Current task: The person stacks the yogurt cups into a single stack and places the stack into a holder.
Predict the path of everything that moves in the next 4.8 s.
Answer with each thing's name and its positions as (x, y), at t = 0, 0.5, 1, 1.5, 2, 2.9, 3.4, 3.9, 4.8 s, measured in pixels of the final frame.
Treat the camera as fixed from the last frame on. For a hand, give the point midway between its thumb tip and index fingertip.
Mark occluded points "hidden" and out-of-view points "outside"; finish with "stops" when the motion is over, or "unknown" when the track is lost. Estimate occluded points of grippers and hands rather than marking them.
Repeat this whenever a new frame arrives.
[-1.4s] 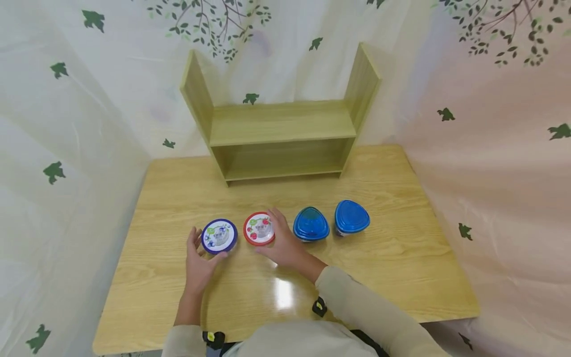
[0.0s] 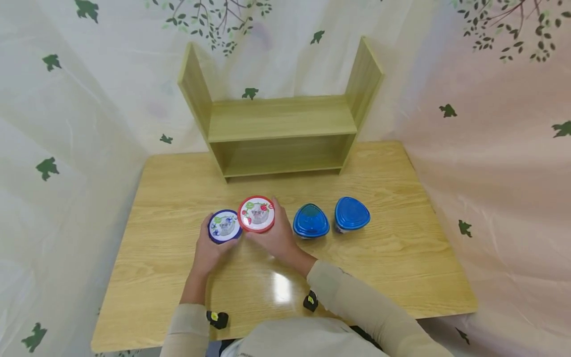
yogurt cup with round purple lid: (226, 229) (228, 232) (234, 231) (239, 230) stops
yogurt cup with round red lid: (257, 217) (242, 213) (238, 215) stops
yogurt cup with green-marked triangular blue lid: (310, 223) (310, 223) (310, 223) (310, 223) (310, 223) (310, 223) (309, 224) (304, 221) (273, 200)
left hand: (226, 227) (234, 225) (241, 227) stops
right hand: (260, 212) (243, 209) (238, 212) (243, 211) (294, 211) (312, 219) (311, 220) (306, 216) (274, 191)

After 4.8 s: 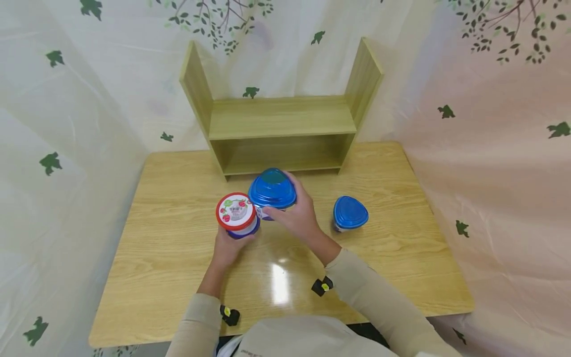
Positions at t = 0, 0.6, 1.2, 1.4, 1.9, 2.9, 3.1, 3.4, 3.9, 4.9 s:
yogurt cup with green-marked triangular blue lid: (272, 197) (233, 199) stops
yogurt cup with plain triangular blue lid: (350, 215) (350, 215) (350, 215) (350, 215) (350, 215) (350, 215) (350, 215) (351, 215) (349, 216) (339, 207)
right hand: (273, 189) (234, 190) (231, 192) (233, 191) (268, 195) (355, 207) (353, 208) (351, 210) (350, 211) (343, 200)

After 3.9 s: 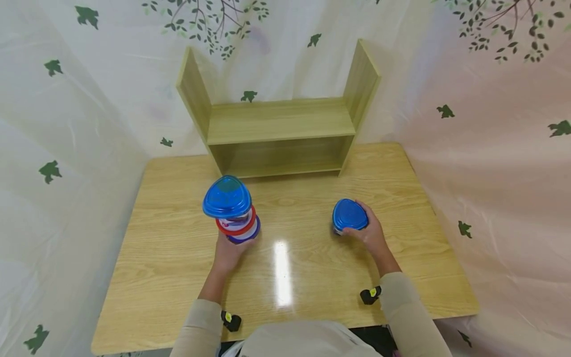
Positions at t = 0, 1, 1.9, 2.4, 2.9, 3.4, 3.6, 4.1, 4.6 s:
yogurt cup with plain triangular blue lid: (349, 218) (338, 209) (310, 193) (280, 178) (257, 164) (227, 170) (221, 174) (213, 178) (213, 179)
right hand: (350, 213) (343, 202) (313, 181) (282, 165) (261, 148) (230, 152) (222, 155) (214, 160) (221, 161)

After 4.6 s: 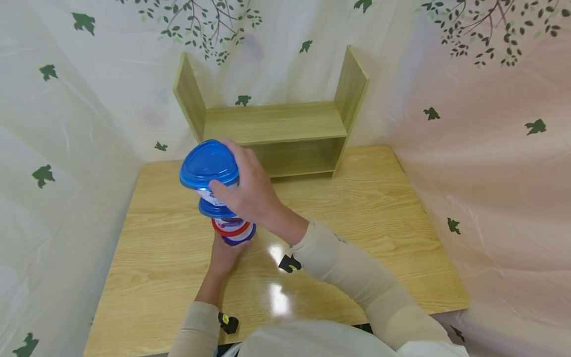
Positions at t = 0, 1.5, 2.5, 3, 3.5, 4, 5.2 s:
yogurt cup with round purple lid: (239, 239) (239, 240) (238, 240) (239, 240) (239, 239) (245, 235) (258, 206)
yogurt cup with round red lid: (234, 229) (234, 229) (234, 229) (234, 230) (234, 228) (240, 224) (254, 192)
yogurt cup with green-marked triangular blue lid: (226, 211) (226, 210) (226, 211) (225, 211) (225, 209) (232, 205) (247, 171)
yogurt cup with plain triangular blue lid: (211, 176) (210, 177) (212, 179) (208, 179) (208, 178) (217, 172) (235, 122)
left hand: (240, 225) (240, 226) (240, 227) (241, 227) (241, 226) (246, 223) (257, 194)
right hand: (217, 161) (346, 82) (342, 121) stops

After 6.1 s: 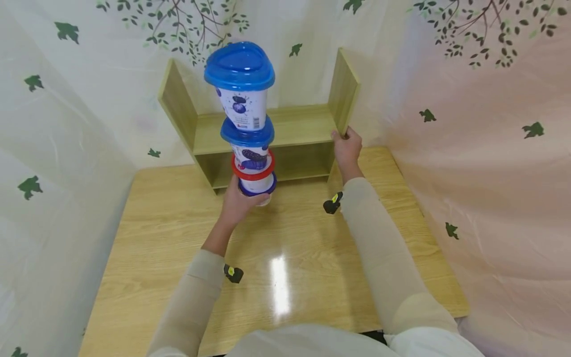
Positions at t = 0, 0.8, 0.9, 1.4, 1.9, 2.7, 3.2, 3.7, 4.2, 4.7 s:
yogurt cup with round purple lid: (259, 193) (259, 177) (258, 174) (259, 159) (263, 146) (270, 133) (272, 128) (274, 120) stops
yogurt cup with round red lid: (255, 177) (253, 155) (251, 151) (252, 134) (258, 117) (265, 103) (268, 98) (270, 91) stops
yogurt cup with green-marked triangular blue lid: (250, 150) (245, 118) (244, 113) (242, 90) (253, 71) (260, 59) (263, 56) (267, 50) (268, 46) (269, 45)
yogurt cup with plain triangular blue lid: (242, 90) (232, 43) (232, 36) (228, 11) outside outside outside outside stops
left hand: (260, 180) (258, 161) (258, 158) (258, 143) (264, 126) (271, 114) (272, 108) (274, 103) (274, 100) (272, 98)

